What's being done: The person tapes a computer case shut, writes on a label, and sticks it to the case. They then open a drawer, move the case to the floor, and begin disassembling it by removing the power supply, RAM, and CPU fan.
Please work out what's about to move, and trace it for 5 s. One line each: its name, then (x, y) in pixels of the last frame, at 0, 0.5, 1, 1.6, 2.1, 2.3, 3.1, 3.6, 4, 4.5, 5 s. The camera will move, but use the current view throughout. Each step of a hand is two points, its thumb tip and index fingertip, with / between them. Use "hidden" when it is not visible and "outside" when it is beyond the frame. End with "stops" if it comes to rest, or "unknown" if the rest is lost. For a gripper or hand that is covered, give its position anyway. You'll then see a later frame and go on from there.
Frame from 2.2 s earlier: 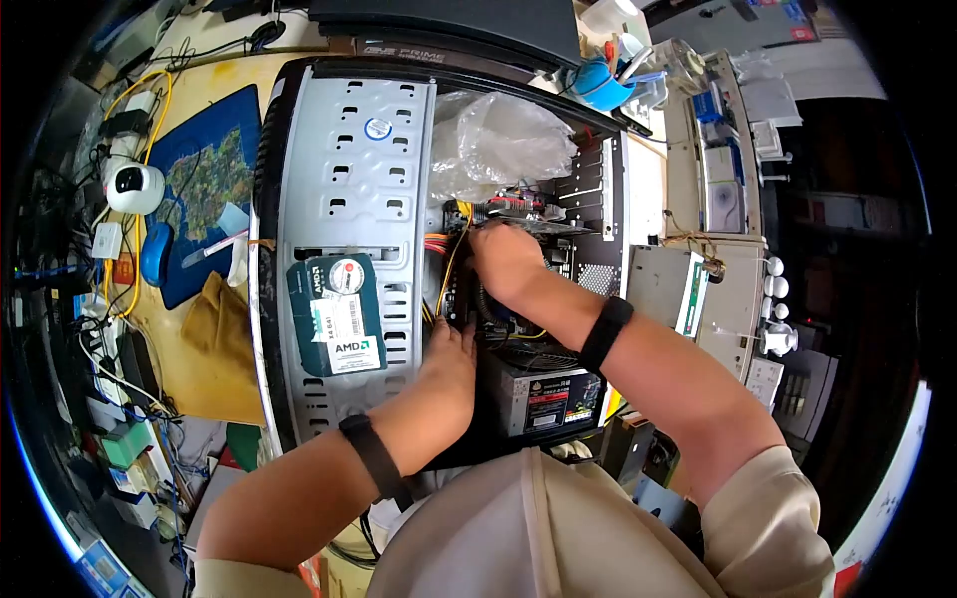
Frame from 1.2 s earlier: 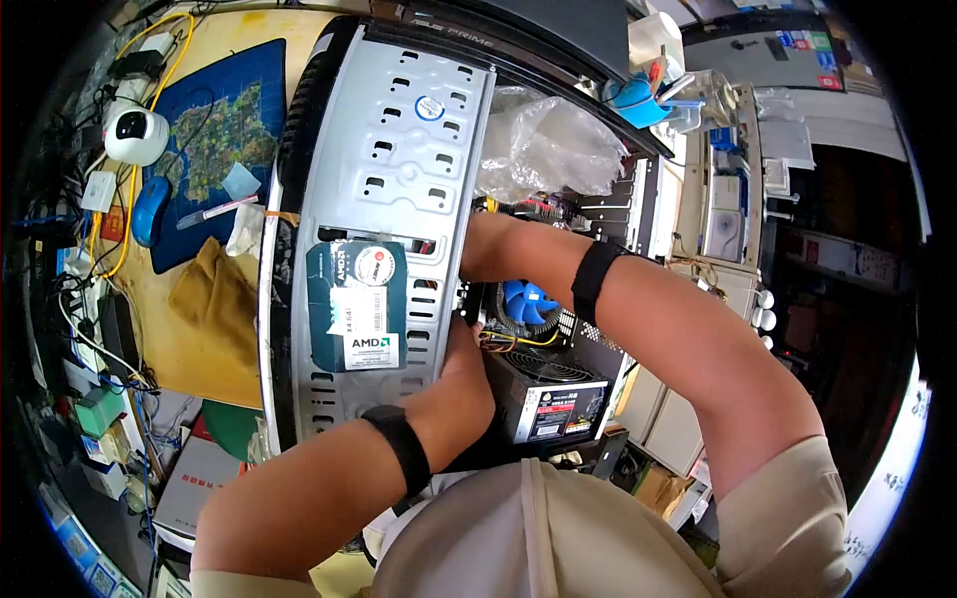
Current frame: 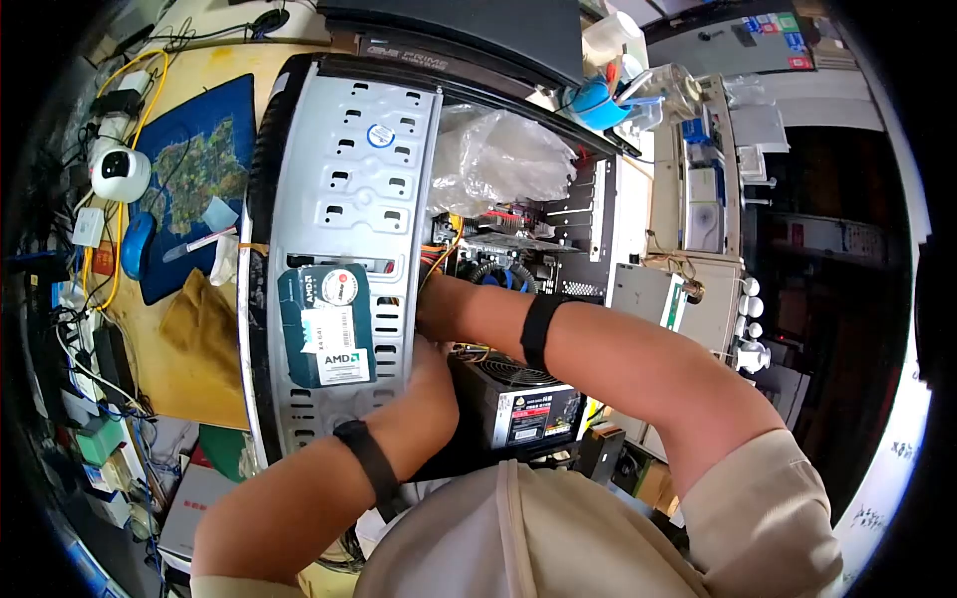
clear bubble wrap bag: (499, 161) (499, 161) (499, 161) (499, 161) (499, 161) (499, 161) (499, 161) (499, 161) (539, 188) (695, 107) (709, 184)
bundle of yellow, red and black power cables: (428, 284) (426, 287) (426, 289) (421, 285) (420, 288) (413, 295) (407, 308) (415, 309) stops
left hand: (422, 383)/(432, 359) (433, 366)/(445, 330) (431, 378)/(444, 331) (421, 357)/(444, 333) (428, 378)/(445, 329) (429, 385)/(429, 362) (441, 438)/(452, 413) (529, 261)/(611, 194) (527, 154)/(575, 131) (798, 19)/outside (678, 283)/(651, 197)
right hand: (419, 326)/(419, 318) (454, 277)/(460, 272) (449, 277)/(451, 273) (453, 282)/(458, 275) (445, 288)/(451, 282) (451, 310)/(449, 303) (446, 351)/(449, 344) (527, 340)/(528, 324) (607, 353)/(616, 334) (684, 332)/(718, 247) (707, 227)/(702, 192)

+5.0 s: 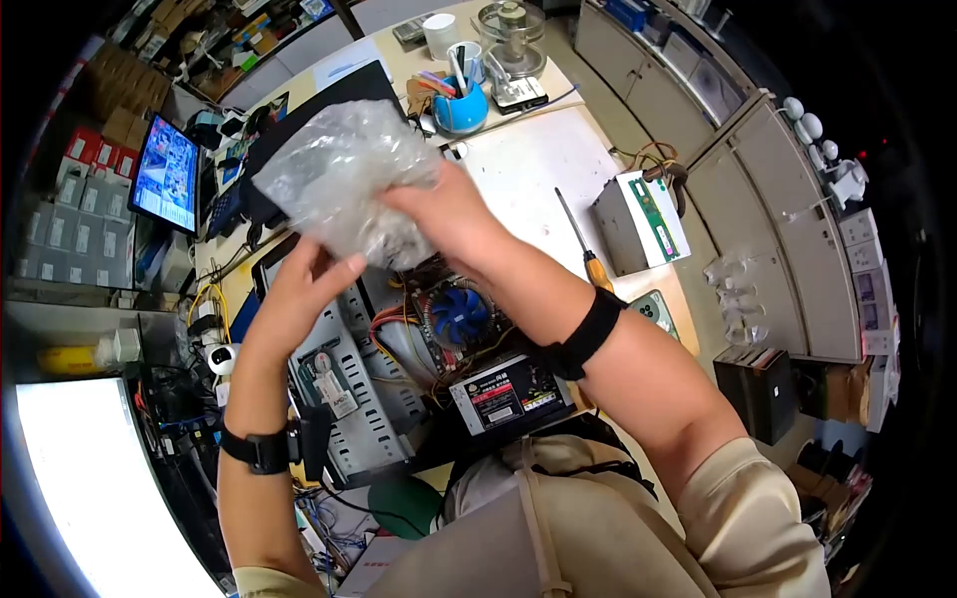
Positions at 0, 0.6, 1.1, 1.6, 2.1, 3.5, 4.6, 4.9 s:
clear bubble wrap bag: (347, 179) (355, 257) (359, 291) stops
open desktop computer case: (411, 329) (411, 329) (411, 329) (411, 329) (409, 324) (394, 345) (407, 339) (424, 336)
left hand: (359, 263)/(345, 222) (329, 386)/(294, 342) (337, 396)/(303, 341) (340, 399)/(311, 342) (378, 457)/(342, 428) (358, 514)/(329, 492) (430, 489)/(390, 449) (427, 485)/(383, 444)
right hand: (380, 194)/(379, 169) (366, 264)/(382, 234) (347, 306)/(345, 287) (361, 268)/(372, 268) (508, 306)/(522, 330) (450, 466)/(441, 454) (450, 456)/(440, 441) (448, 457)/(442, 442)

